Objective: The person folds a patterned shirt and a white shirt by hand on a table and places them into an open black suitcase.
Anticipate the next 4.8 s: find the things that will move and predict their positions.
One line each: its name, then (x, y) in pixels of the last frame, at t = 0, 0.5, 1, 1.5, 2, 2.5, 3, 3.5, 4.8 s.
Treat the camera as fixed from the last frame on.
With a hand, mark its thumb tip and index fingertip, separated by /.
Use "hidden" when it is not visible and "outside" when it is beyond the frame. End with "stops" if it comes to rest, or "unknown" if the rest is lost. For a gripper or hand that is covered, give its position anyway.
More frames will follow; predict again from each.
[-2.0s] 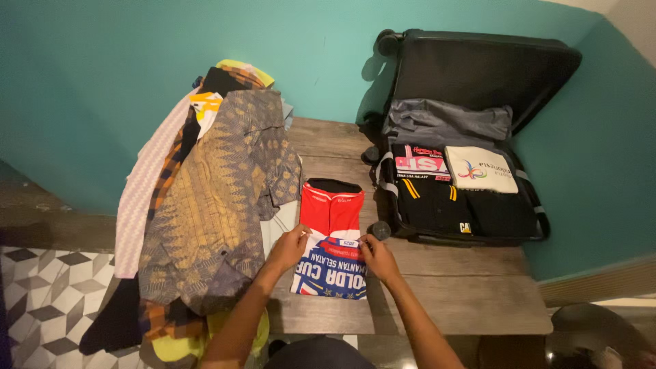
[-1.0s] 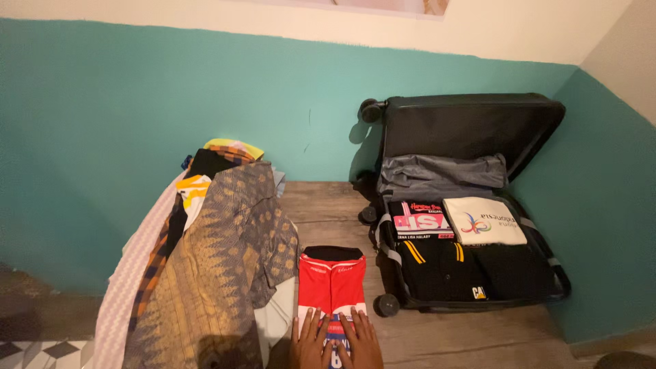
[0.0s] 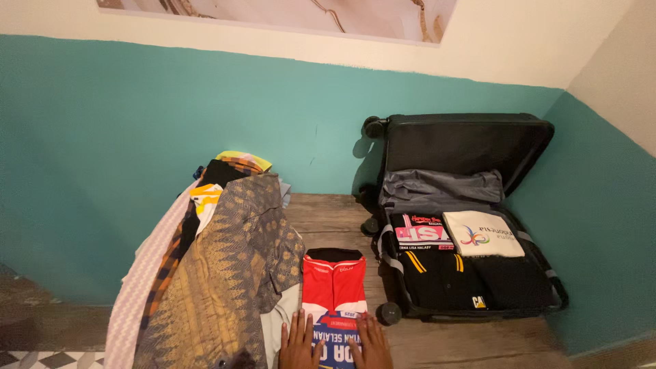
red, white and blue jersey: (334, 312) (328, 318) (334, 307) (334, 323) (334, 333) (333, 333) (333, 315) (334, 314) (344, 331)
left hand: (324, 337)/(309, 311) (317, 358)/(304, 328) outside/(305, 356) outside (306, 341)/(310, 337) (302, 303)/(300, 301) (335, 313)/(328, 293) (329, 317)/(322, 300) (338, 334)/(322, 309)
right hand: (347, 339)/(354, 314) (348, 355)/(359, 327) outside/(366, 361) outside (380, 344)/(378, 341) (360, 303)/(360, 299) (336, 314)/(341, 293) (338, 311)/(344, 292) (359, 339)/(371, 313)

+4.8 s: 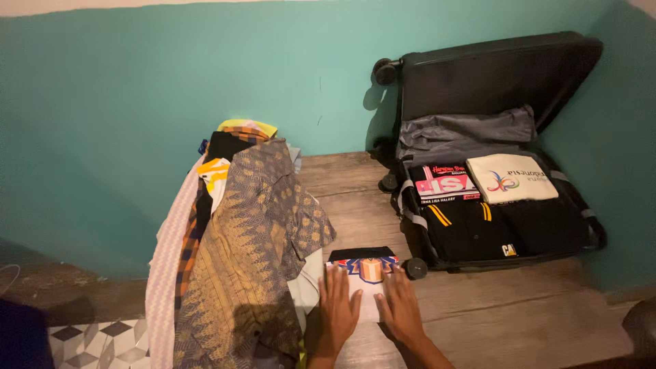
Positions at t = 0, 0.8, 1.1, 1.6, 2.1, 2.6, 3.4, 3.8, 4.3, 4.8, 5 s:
red, white and blue jersey: (365, 286) (361, 284) (359, 277) (360, 293) (356, 314) (356, 319) (431, 253) (506, 225) (519, 219) (521, 226) (528, 225)
left hand: (359, 288)/(342, 267) (346, 283)/(334, 263) (337, 294)/(323, 279) (346, 294)/(334, 289) (339, 311)/(331, 305) (335, 292)/(327, 288) (406, 241)/(398, 234) (484, 211)/(476, 209) (494, 208)/(488, 204) (502, 216)/(486, 209) (510, 215)/(488, 207)
right hand: (380, 292)/(391, 268) (369, 287)/(379, 261) (383, 295)/(397, 275) (379, 293)/(389, 287) (373, 311)/(389, 299) (374, 320)/(380, 302) (463, 247)/(463, 235) (537, 216)/(536, 207) (542, 206)/(542, 204) (547, 213)/(553, 206) (552, 210)/(555, 205)

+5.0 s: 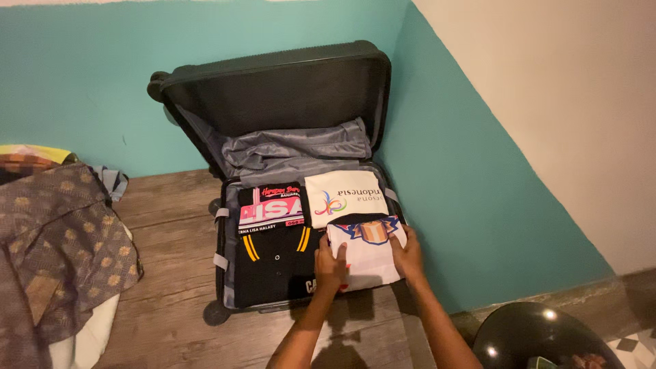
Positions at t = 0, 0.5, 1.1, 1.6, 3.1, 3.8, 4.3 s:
left hand: (344, 245)/(329, 234) (359, 242)/(343, 223) (357, 243)/(345, 227) (364, 251)/(354, 227) (370, 280)/(357, 229) (370, 276)/(355, 228) (373, 259)/(360, 224)
right hand: (392, 234)/(399, 226) (366, 240)/(372, 217) (365, 240)/(372, 223) (369, 241)/(369, 223) (370, 263)/(378, 232) (369, 249)/(376, 229) (373, 239)/(374, 221)

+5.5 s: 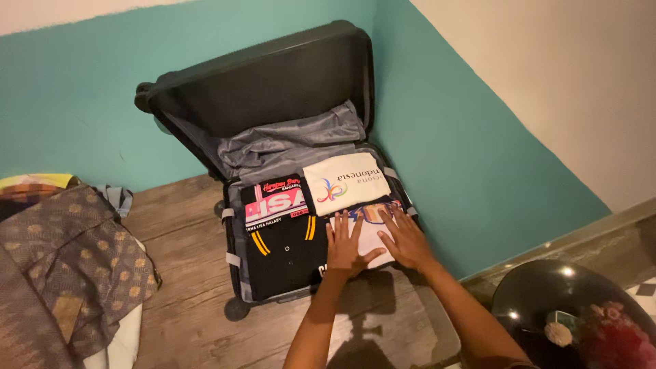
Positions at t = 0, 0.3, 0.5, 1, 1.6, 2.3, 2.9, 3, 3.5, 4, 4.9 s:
red, white and blue jersey: (369, 238) (369, 234) (370, 234) (378, 232) (383, 228) stops
grey and gold patterned shirt: (67, 279) (67, 279) (67, 279) (67, 279) (67, 279) (67, 279) (67, 279) (67, 279) (67, 279) outside outside
left hand: (384, 250)/(358, 213) (378, 263)/(355, 215) (378, 266)/(354, 218) (347, 276)/(331, 240) (296, 296)/(285, 261) (287, 300)/(276, 271) (275, 318)/(271, 287) (273, 324)/(271, 291) (139, 324)/(120, 302) (25, 347)/outside (175, 367)/(176, 342)
right hand: (379, 232)/(382, 206) (381, 235)/(386, 206) (384, 237)/(389, 207) (354, 253)/(354, 225) (309, 274)/(321, 251) (304, 277)/(314, 255) (308, 277)/(318, 255) (304, 281)/(314, 260) (216, 307)/(228, 288) (70, 357)/(89, 336) (225, 310)/(205, 315)

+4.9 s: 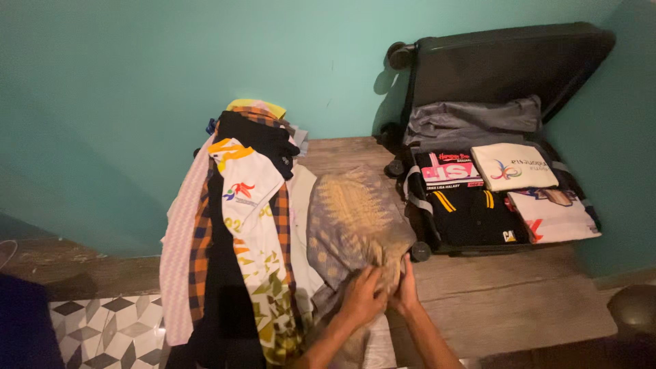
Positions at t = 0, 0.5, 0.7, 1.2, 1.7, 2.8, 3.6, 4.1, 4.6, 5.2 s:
grey and gold patterned shirt: (357, 256) (372, 256) (374, 257) (374, 255) (415, 286) (389, 227) (369, 243) (363, 244) (377, 234) (386, 241)
left hand: (388, 289)/(385, 269) (400, 294)/(395, 280) (400, 295)/(392, 280) (411, 303)/(394, 278) (396, 290)/(402, 275) (327, 210)/(323, 200) (390, 290)/(382, 255) (387, 286)/(381, 274) (354, 243)/(354, 231) (444, 311)/(432, 301)
right hand: (407, 255)/(380, 258) (404, 266)/(386, 270) (404, 265)/(388, 268) (402, 263)/(389, 263) (430, 238)/(413, 236) (469, 197)/(470, 182) (421, 261)/(422, 234) (394, 292)/(390, 276) (427, 228)/(422, 231) (404, 252)/(399, 237)

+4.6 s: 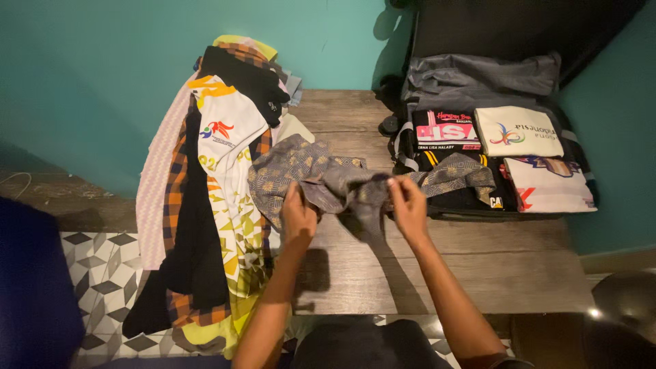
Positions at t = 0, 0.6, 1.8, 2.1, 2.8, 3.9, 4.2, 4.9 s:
grey and gold patterned shirt: (338, 187) (347, 195) (344, 255) (342, 288) (353, 254) (342, 222) (342, 228) (329, 187)
left hand: (309, 191)/(312, 180) (386, 262)/(380, 253) (314, 250)/(315, 237) (309, 281)/(309, 277) (301, 250)/(292, 227) (262, 172)/(258, 175) (262, 200)/(258, 187) (239, 144)/(229, 140)
right hand: (389, 184)/(385, 188) (365, 207)/(364, 193) (386, 234)/(383, 215) (380, 278)/(366, 274) (433, 208)/(437, 191) (446, 168)/(439, 154) (460, 192)/(436, 187) (428, 147)/(423, 130)

